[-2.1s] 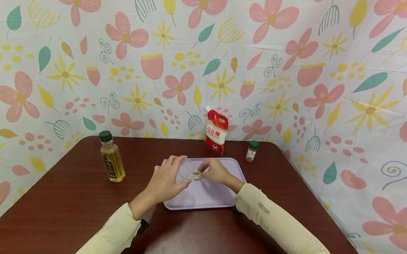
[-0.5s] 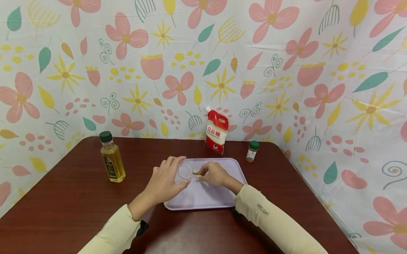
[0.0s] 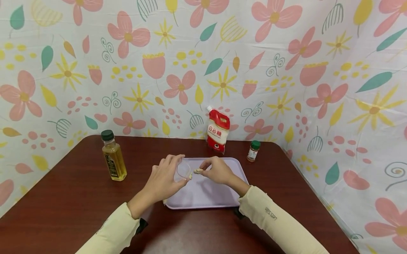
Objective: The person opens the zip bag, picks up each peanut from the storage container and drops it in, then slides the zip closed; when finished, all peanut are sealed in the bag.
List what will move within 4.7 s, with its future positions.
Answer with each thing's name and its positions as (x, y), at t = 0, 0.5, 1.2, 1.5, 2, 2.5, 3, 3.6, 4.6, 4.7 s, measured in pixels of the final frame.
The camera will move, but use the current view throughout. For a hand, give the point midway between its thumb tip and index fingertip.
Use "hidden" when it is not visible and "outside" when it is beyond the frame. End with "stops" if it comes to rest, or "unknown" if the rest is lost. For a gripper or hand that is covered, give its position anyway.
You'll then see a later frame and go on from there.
peanut in shell: (200, 170) (199, 164) (189, 163) (185, 172) hidden hidden hidden hidden hidden hidden
right hand: (206, 172) (205, 165) (196, 164) (195, 164) (199, 159) (200, 162) (202, 165) (202, 170) (203, 174) (203, 174)

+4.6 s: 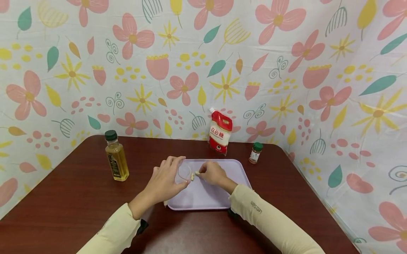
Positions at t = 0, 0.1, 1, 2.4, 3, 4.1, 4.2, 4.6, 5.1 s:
peanut in shell: (198, 174) (197, 173) (198, 164) hidden hidden hidden hidden hidden hidden
right hand: (205, 175) (205, 175) (205, 166) (199, 166) (200, 167) (200, 174) (199, 175) stops

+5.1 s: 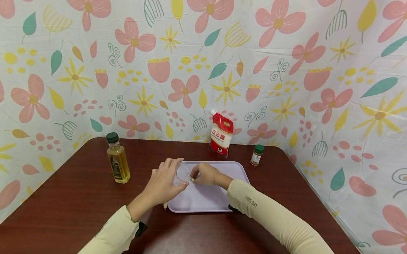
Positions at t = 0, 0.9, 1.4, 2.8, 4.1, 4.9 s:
clear zip bag: (180, 180) (180, 180) (181, 181) (184, 182) (195, 184) (197, 182)
peanut in shell: (192, 179) (193, 174) (194, 164) hidden hidden hidden
right hand: (199, 180) (198, 174) (202, 167) (198, 174) (210, 175) (216, 169)

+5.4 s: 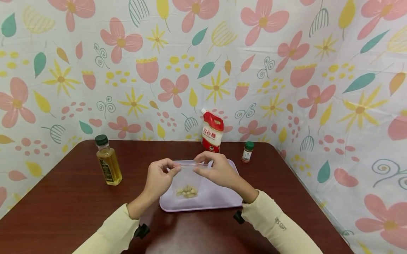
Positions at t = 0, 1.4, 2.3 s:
clear zip bag: (186, 181) (183, 182) (165, 184)
left hand: (188, 167) (185, 167) (161, 168)
right hand: (200, 166) (195, 170) (190, 173)

